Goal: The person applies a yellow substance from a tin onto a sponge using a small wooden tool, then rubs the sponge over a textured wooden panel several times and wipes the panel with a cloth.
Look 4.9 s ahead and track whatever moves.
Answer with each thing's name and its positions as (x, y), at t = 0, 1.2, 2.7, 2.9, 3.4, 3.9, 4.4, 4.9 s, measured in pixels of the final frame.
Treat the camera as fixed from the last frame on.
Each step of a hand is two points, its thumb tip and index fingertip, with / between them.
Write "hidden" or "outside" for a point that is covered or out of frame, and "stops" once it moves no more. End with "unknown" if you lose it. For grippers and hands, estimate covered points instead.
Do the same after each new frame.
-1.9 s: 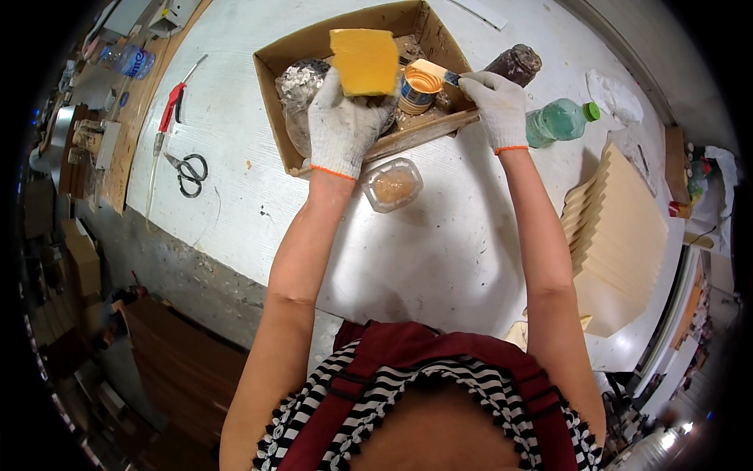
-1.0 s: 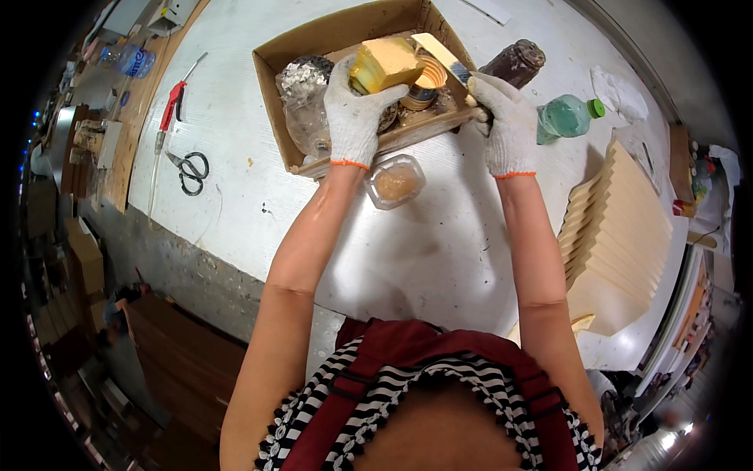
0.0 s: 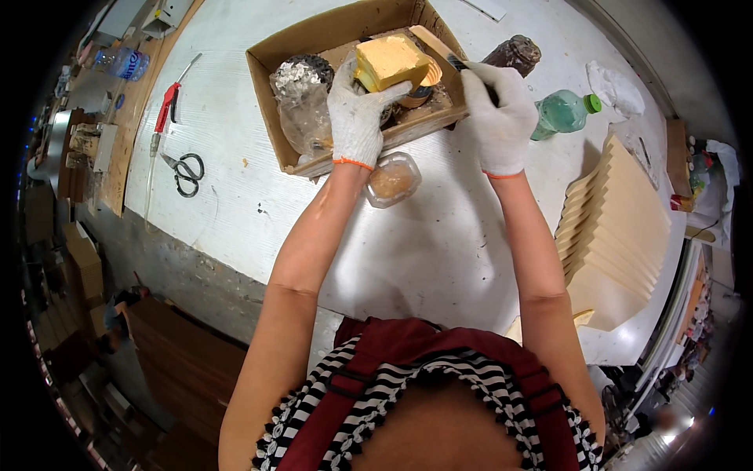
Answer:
small flat spatula with dark handle: (445, 52) (443, 53) (435, 58) (409, 61) (413, 62) (402, 68) (427, 52) (418, 70)
right hand: (469, 77)/(470, 67) (470, 66)/(462, 64) (455, 72)/(449, 72) (431, 75)/(425, 73) (436, 77)/(430, 73) (431, 80)/(426, 75) (459, 70)/(457, 55) (446, 89)/(446, 80)

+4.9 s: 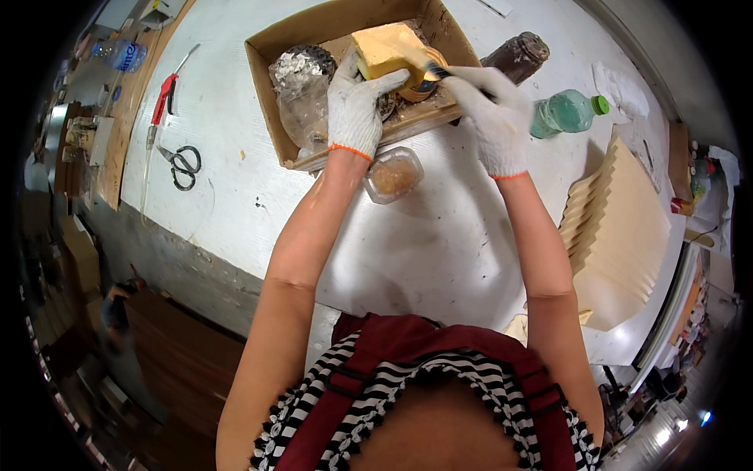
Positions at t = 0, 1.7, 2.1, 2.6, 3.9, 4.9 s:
yellow sponge block: (388, 53) (393, 53) (393, 55) (391, 57) (246, 131) (241, 160)
small flat spatula with dark handle: (426, 64) (438, 54) (446, 59) (444, 71) (402, 83) (361, 117)
left hand: (404, 74)/(383, 46) (405, 77)/(372, 46) (406, 75)/(383, 46) (403, 72)/(386, 47) (264, 148)/(238, 122) (258, 175)/(240, 153)
right hand: (454, 85)/(454, 76) (457, 73)/(452, 67) (464, 76)/(457, 72) (472, 101)/(465, 91) (429, 80)/(432, 73) (472, 54)/(472, 38)

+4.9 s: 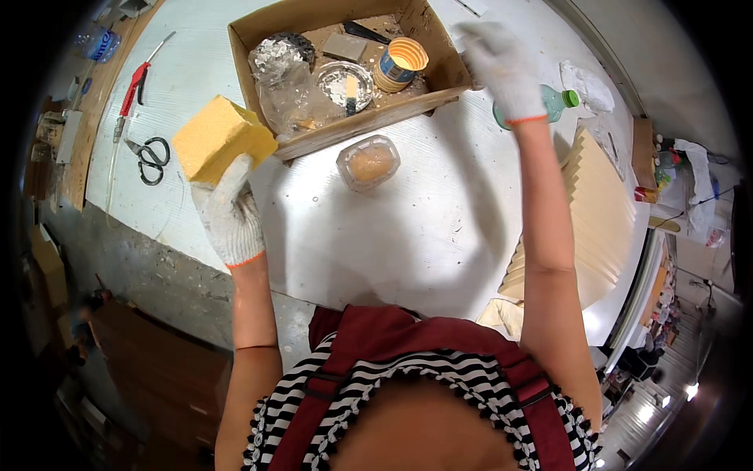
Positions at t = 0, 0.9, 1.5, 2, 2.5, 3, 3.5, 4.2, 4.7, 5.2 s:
yellow sponge block: (222, 141) (233, 158) (253, 164) (337, 172) (529, 312) (485, 290) (428, 284) (417, 261) stops
dark brown cut-off plastic bottle: hidden (415, 54) (399, 63) (420, 49) stops
left hand: (241, 157)/(220, 135) (250, 177)/(224, 146) (271, 187)/(243, 152) (336, 200)/(322, 166) (509, 321)/(518, 289) (484, 294)/(471, 265) (429, 294)/(409, 264) (411, 276)/(401, 243) (414, 278)/(409, 248) (418, 277)/(411, 245)
right hand: (456, 47)/(456, 33) (430, 31)/outside (398, 48)/(409, 21) (450, 200)/(473, 160) (527, 346)/(528, 329) (555, 320)/(554, 305) (524, 304)/(523, 290) (379, 83)/(381, 80) (348, 93)/(355, 86) (353, 92)/(358, 80)

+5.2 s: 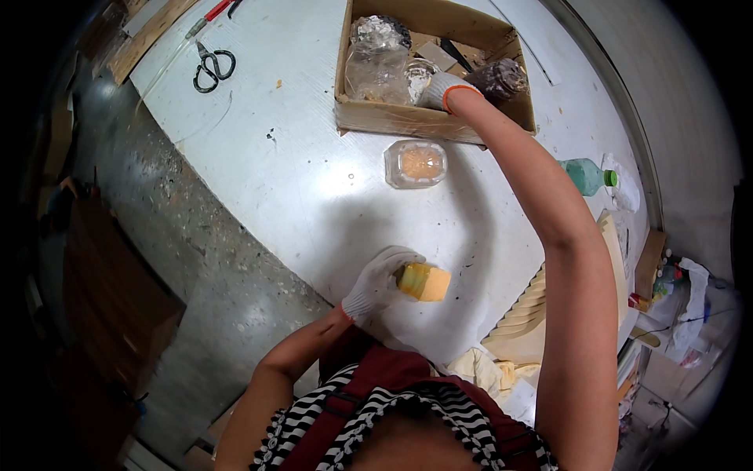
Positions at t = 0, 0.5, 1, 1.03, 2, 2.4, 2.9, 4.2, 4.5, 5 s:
yellow sponge block: (424, 281) (424, 280) (433, 260) (434, 260) (431, 236) stops
small flat spatula with dark handle: hidden hidden (525, 243) (525, 248) (510, 277) (511, 271) (544, 285) (566, 408) (555, 424) (571, 403)
clear plastic tub cover: (415, 164) (415, 164) (415, 164) (415, 164) (410, 162) (369, 146) (352, 166) stops
small cup of yellow-orange paste: (419, 162) (419, 162) (419, 162) (419, 162) (419, 162) (419, 162) (419, 162) (501, 238) (567, 359) (578, 374)
left hand: (413, 296)/(419, 260) (414, 295)/(420, 257) (428, 274)/(427, 228) (429, 272)/(428, 226) (409, 190)/(388, 127) (392, 180)/(339, 129) (407, 196)/(375, 128) (491, 236)/(471, 179) (552, 361)/(564, 328) (569, 384)/(583, 359)
right hand: (416, 102)/(423, 94) (444, 80)/(456, 78) (525, 249)/(518, 245) (523, 255)/(516, 250) (507, 287)/(499, 281) (505, 284)/(498, 277) (530, 300)/(530, 292) (556, 412)/(555, 408) (547, 429)/(547, 424) (566, 409)/(566, 404)

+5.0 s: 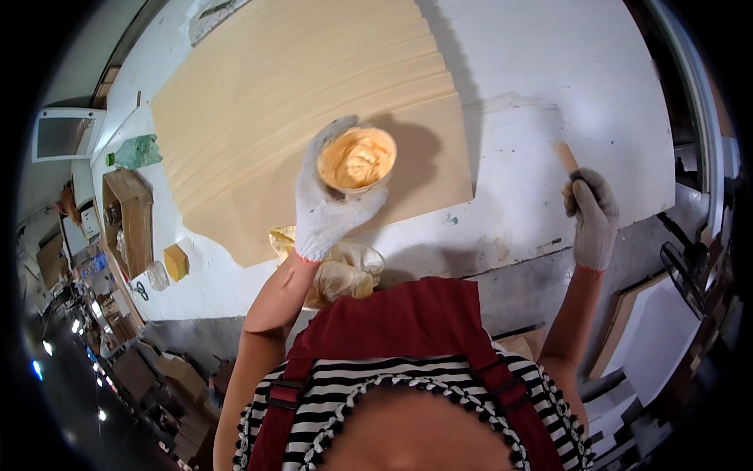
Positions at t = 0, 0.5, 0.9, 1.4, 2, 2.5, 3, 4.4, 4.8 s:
small flat spatula with dark handle: (571, 165) (488, 133) (431, 141) (439, 150) (437, 159) (458, 147) (496, 80) outside outside
small cup of yellow-orange paste: (356, 160) (388, 147) (398, 155) (405, 160) (407, 166) (404, 159) (381, 168) (383, 190) (383, 190)
left hand: (385, 186)/(345, 122) (403, 173)/(378, 114) (405, 181)/(391, 118) (405, 182)/(402, 120) (410, 188)/(408, 125) (407, 181)/(403, 120) (396, 190)/(378, 130) (383, 211)/(388, 156) (386, 211)/(390, 153)
right hand: (580, 184)/(575, 171) (521, 144)/(511, 124) (490, 162)/(457, 132) (503, 184)/(463, 141) (492, 183)/(460, 150) (493, 142)/(484, 134) (523, 94)/(503, 84) outside outside

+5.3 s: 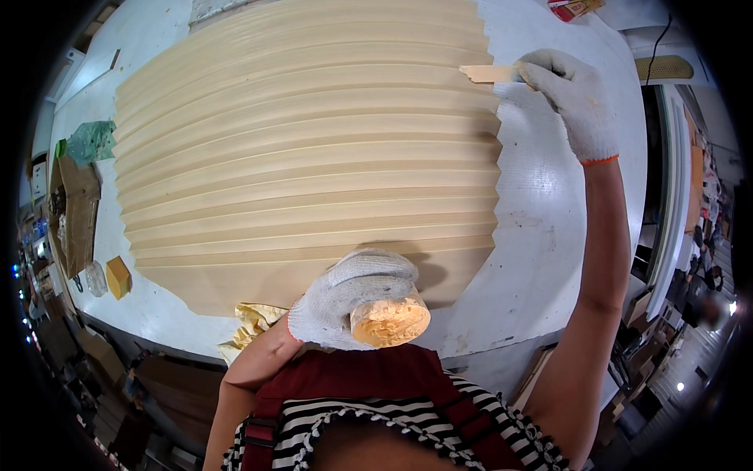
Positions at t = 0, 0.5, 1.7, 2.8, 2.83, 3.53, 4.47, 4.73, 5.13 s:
small flat spatula with dark handle: (497, 74) (499, 73) hidden (504, 67) (503, 68) (497, 71) (503, 72) (508, 66) (548, 102)
left hand: (381, 342)/(405, 285) (391, 342)/(409, 288) (390, 341)/(409, 288) (392, 343)/(410, 292) (392, 343)/(410, 293) (391, 344)/(411, 291) (389, 333)/(409, 288) (387, 339)/(407, 285) (397, 348)/(416, 279)

